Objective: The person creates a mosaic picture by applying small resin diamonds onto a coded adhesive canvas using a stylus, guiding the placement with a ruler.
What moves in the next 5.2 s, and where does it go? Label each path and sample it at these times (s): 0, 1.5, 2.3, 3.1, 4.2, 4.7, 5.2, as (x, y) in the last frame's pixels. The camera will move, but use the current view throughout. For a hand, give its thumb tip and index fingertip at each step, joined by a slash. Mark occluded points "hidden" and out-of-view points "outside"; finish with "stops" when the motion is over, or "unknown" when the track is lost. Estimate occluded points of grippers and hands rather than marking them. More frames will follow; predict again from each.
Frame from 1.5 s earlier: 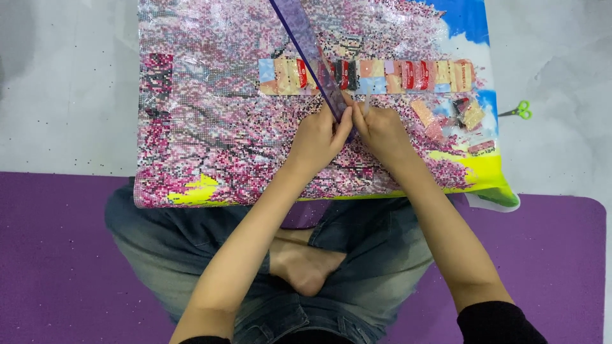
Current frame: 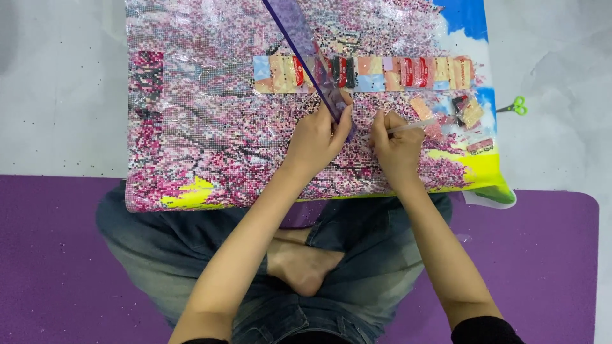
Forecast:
translucent purple ruler: (298, 40) (187, 78) (181, 77) (281, 33) (305, 32) (239, 39) (112, 246)
clear white stylus pen: (405, 127) (385, 93) (375, 91) (403, 114) (383, 116) (389, 116) (378, 179)
left hand: (353, 111)/(347, 112) (299, 93)/(303, 88) (300, 90)/(300, 83) (347, 110)/(349, 108) (346, 110)/(348, 105) (322, 93)/(328, 89) (208, 246)/(211, 237)
right hand: (377, 111)/(372, 143) (359, 78)/(359, 104) (359, 71)/(352, 108) (393, 97)/(376, 125) (364, 103)/(368, 133) (370, 105)/(368, 134) (367, 157)/(364, 142)

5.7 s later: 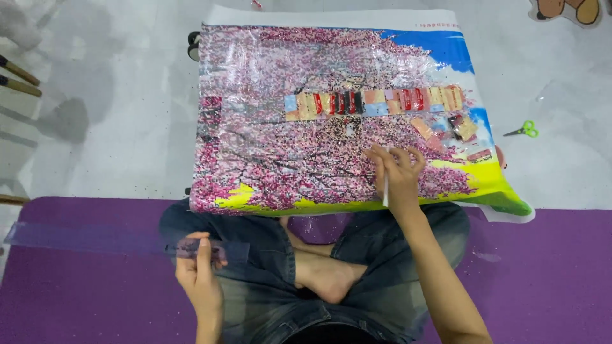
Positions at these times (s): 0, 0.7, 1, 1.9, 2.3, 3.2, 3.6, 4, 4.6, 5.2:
translucent purple ruler: (131, 245) (255, 179) (251, 205) (258, 101) (245, 97) (247, 91) (247, 90) (247, 89) (249, 87) (270, 91)
clear white stylus pen: (386, 179) outside (431, 203) (394, 118) (375, 109) (369, 104) (371, 105) (366, 108) (391, 112) (386, 122)
left hand: (204, 244)/(207, 236) (308, 227)/(313, 218) (301, 242)/(304, 233) (319, 119)/(321, 120) (318, 115)/(318, 113) (320, 113)/(320, 113) (321, 112)/(320, 115) (321, 112)/(320, 113) (329, 116)/(326, 120) (336, 129)/(335, 131)
right hand: (377, 160)/(369, 149) (555, 317)/(533, 314) (420, 186)/(432, 172) (389, 92)/(361, 88) (360, 91)/(366, 113) (362, 84)/(366, 115) (359, 86)/(365, 115) (355, 87)/(362, 115) (387, 93)/(375, 116) (375, 107)/(366, 135)

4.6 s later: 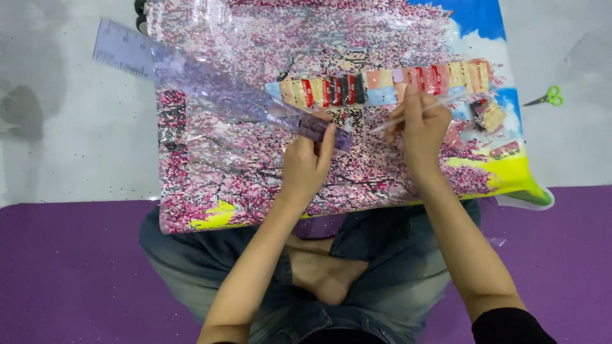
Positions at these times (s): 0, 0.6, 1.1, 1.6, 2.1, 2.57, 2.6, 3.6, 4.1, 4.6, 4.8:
translucent purple ruler: (227, 93) (256, 94) (255, 93) (257, 90) (262, 90) (260, 90) (272, 86) (352, 76) (193, 124) (186, 119) (186, 116)
clear white stylus pen: (417, 112) (411, 127) (414, 127) (396, 135) (396, 141) (405, 135) (404, 134) (387, 97) (380, 107) stops
left hand: (336, 126)/(332, 129) (346, 141)/(344, 140) (342, 141)/(342, 134) (341, 141)/(340, 135) (342, 143)/(342, 137) (341, 145)/(346, 147) (340, 146)/(347, 150) (357, 164)/(353, 158) (304, 141)/(284, 141) stops
right hand: (413, 86)/(395, 116) (397, 109)/(383, 142) (399, 109)/(382, 141) (381, 117)/(383, 149) (377, 121)/(381, 151) (393, 118)/(387, 149) (399, 116)/(388, 147) (370, 81)/(359, 111) (366, 89)/(356, 119) stops

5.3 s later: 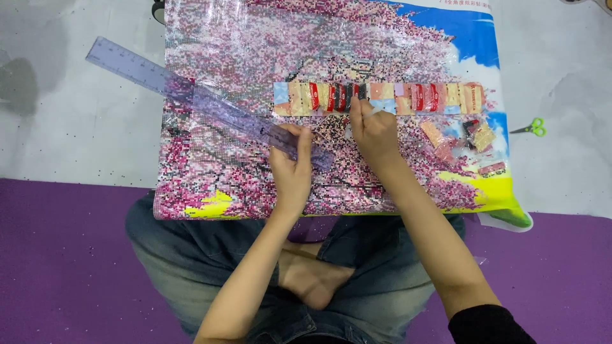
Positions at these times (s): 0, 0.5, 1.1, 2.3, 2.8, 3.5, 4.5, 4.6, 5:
translucent purple ruler: (214, 107) (222, 108) (281, 82) (287, 73) (286, 74) (288, 73) (293, 67) (294, 66) (362, 69)
clear white stylus pen: (373, 113) (414, 118) (415, 132) (402, 132) (402, 134) (408, 129) (402, 129) (403, 131) (436, 137)
left hand: (308, 131)/(301, 137) (302, 134)/(308, 138) (358, 136)/(355, 136) (359, 138)/(354, 134) (360, 138)/(354, 134) (360, 139)/(355, 135) (358, 138)/(356, 138) (359, 138)/(359, 142) (369, 157)/(367, 160)
right hand: (351, 98)/(357, 125) (433, 97)/(400, 113) (400, 119)/(383, 146) (390, 122)/(379, 152) (390, 119)/(378, 153) (397, 119)/(381, 149) (389, 119)/(380, 153) (391, 121)/(380, 152) (452, 122)/(406, 128)

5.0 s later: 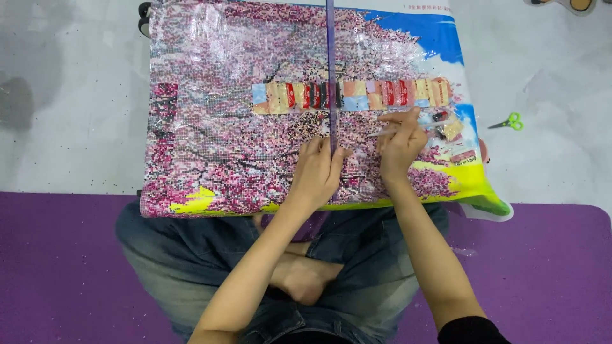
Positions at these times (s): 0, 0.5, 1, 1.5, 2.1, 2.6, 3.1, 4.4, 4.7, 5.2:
translucent purple ruler: (332, 67) (343, 71) (310, 69) (203, 107) (207, 110) (202, 108) (189, 112) (188, 130) (187, 129) (196, 126)
clear white stylus pen: (406, 128) (387, 97) (372, 96) (359, 100) (353, 106) (359, 101) (359, 99) (343, 112) (346, 112) (394, 121)
left hand: (343, 148)/(344, 153) (348, 153)/(345, 157) (333, 152)/(339, 154) (284, 125)/(292, 125) (283, 126)/(289, 125) (283, 127)/(289, 124) (282, 120)/(287, 117) (281, 116)/(284, 112) (283, 117)/(285, 113) (306, 131)/(310, 126)
right hand: (420, 113)/(379, 122) (390, 75)/(363, 84) (360, 82)/(347, 109) (341, 88)/(336, 115) (334, 95)/(335, 116) (344, 87)/(338, 111) (344, 86)/(336, 114) (325, 100)/(326, 125) (333, 97)/(327, 123) (375, 108)/(368, 128)

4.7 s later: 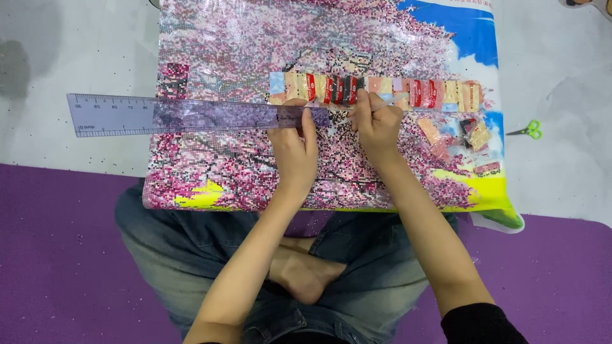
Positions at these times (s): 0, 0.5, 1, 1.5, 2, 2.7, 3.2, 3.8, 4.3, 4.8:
translucent purple ruler: (203, 116) (214, 113) (267, 103) (272, 101) (274, 100) (276, 95) (275, 93) (275, 93) (359, 69) (377, 74)
clear white stylus pen: (375, 109) (426, 124) (411, 135) (397, 140) (392, 146) (395, 142) (401, 135) (402, 133) (433, 128) (423, 100)
left hand: (308, 110)/(311, 106) (332, 128)/(337, 123) (347, 140)/(353, 136) (351, 142)/(355, 137) (352, 142)/(356, 139) (350, 142)/(355, 140) (350, 141)/(355, 139) (351, 142)/(355, 139) (363, 151)/(361, 162) (367, 156)/(369, 155)
right hand: (362, 92)/(352, 119) (406, 108)/(395, 128) (400, 120)/(382, 146) (380, 126)/(380, 150) (376, 132)/(379, 156) (381, 130)/(381, 151) (389, 123)/(379, 149) (388, 122)/(378, 149) (441, 116)/(403, 137) (429, 84)/(394, 100)

